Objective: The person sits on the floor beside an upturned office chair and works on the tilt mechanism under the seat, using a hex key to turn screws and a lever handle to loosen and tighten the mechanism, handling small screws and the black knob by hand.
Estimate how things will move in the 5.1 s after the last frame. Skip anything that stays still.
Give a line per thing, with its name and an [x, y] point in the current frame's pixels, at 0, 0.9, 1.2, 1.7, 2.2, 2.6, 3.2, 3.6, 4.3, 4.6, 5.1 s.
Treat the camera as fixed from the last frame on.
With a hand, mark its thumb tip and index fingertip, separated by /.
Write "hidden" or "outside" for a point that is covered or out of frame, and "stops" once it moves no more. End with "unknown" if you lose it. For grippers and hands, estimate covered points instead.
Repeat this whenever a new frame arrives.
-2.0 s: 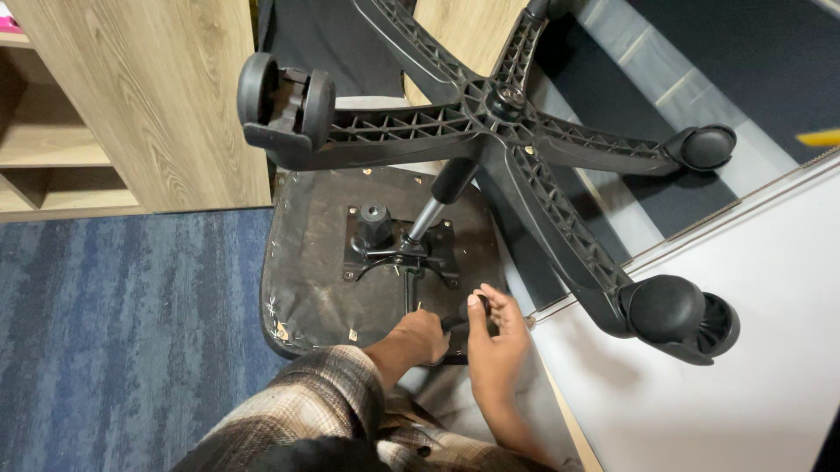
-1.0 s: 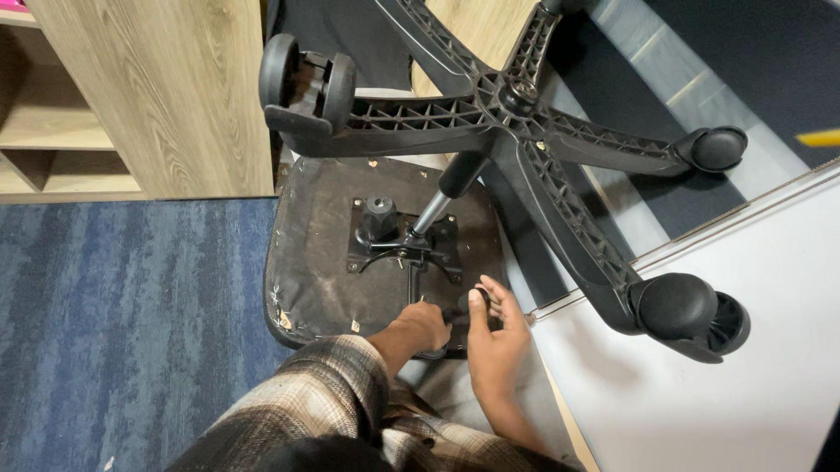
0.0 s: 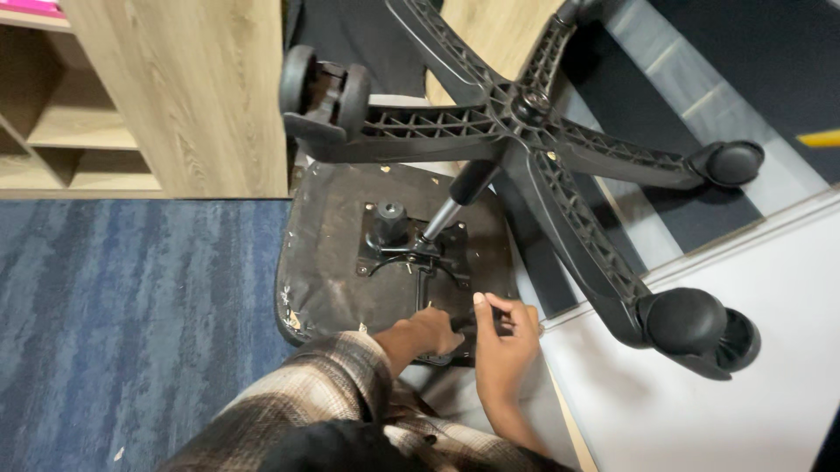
black-handled screwdriver: [467, 321] [467, 318] [473, 320] [466, 320] [466, 318] [467, 320] [458, 331] [458, 331] [461, 337] [447, 340] [469, 347]
left hand: [464, 338]/[442, 330] [460, 333]/[448, 327] [463, 333]/[444, 331] [458, 336]/[440, 329] [456, 334]/[439, 330] [453, 338]/[438, 334] [445, 344]/[432, 337] [447, 346]/[433, 338] [449, 354]/[437, 343] [450, 354]/[431, 351] [450, 364]/[443, 360]
right hand: [478, 303]/[486, 302] [477, 298]/[490, 294] [489, 297]/[492, 286] [482, 299]/[488, 290] [481, 299]/[490, 290] [482, 303]/[486, 292] [472, 306]/[482, 306] [471, 306]/[480, 305] [481, 312]/[487, 301] [462, 313]/[473, 311] [488, 317]/[497, 322]

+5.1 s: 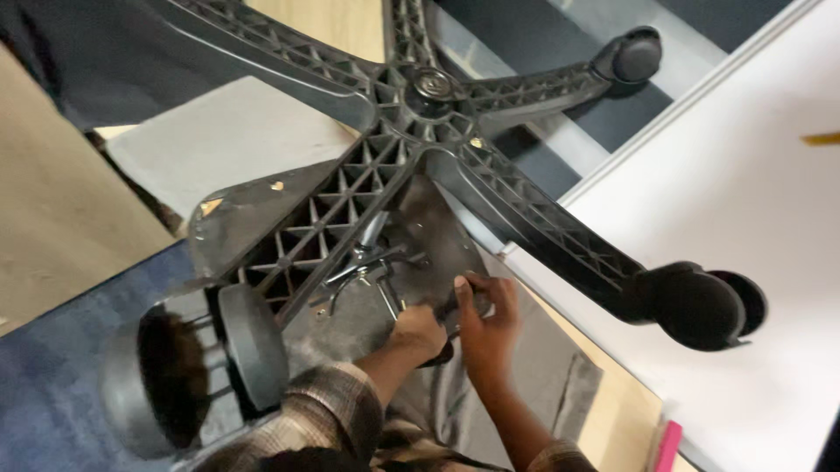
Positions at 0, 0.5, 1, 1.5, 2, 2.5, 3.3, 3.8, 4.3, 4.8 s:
black-handled screwdriver: [450, 307] [445, 312] [444, 314] [445, 314] [434, 310] [433, 304] [444, 309] [445, 307] stops
left hand: [438, 324]/[430, 321] [429, 321]/[422, 315] [435, 326]/[416, 316] [445, 325]/[420, 316] [447, 318]/[420, 319] [448, 308]/[420, 311] [433, 317]/[419, 315] [429, 316]/[418, 310] stops
right hand: [460, 283]/[469, 282] [454, 289]/[457, 282] [453, 298]/[452, 288] [454, 295]/[456, 285] [448, 296]/[447, 283] [442, 292]/[445, 282] [454, 290]/[459, 282] [455, 291]/[459, 285] [455, 291]/[460, 284] [448, 293]/[455, 285]

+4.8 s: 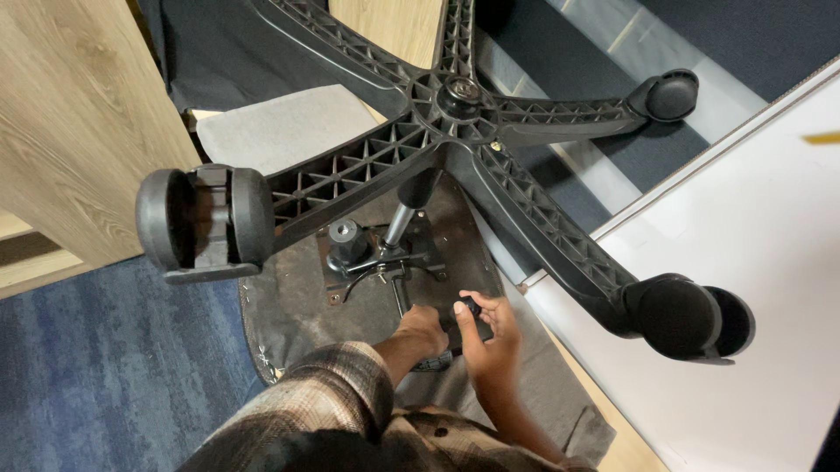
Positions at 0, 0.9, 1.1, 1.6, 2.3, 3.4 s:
black-handled screwdriver: [453, 320] [453, 319] [451, 315] [453, 312] [474, 295] [346, 280]
left hand: [440, 334]/[431, 325] [440, 332]/[432, 325] [441, 334]/[432, 326] [443, 330]/[435, 322] [376, 294]/[380, 285] [360, 297]/[345, 265]
right hand: [459, 305]/[469, 300] [459, 310]/[465, 291] [457, 308]/[468, 293] [455, 299]/[476, 298] [484, 278]/[497, 265] [415, 315]/[423, 301]

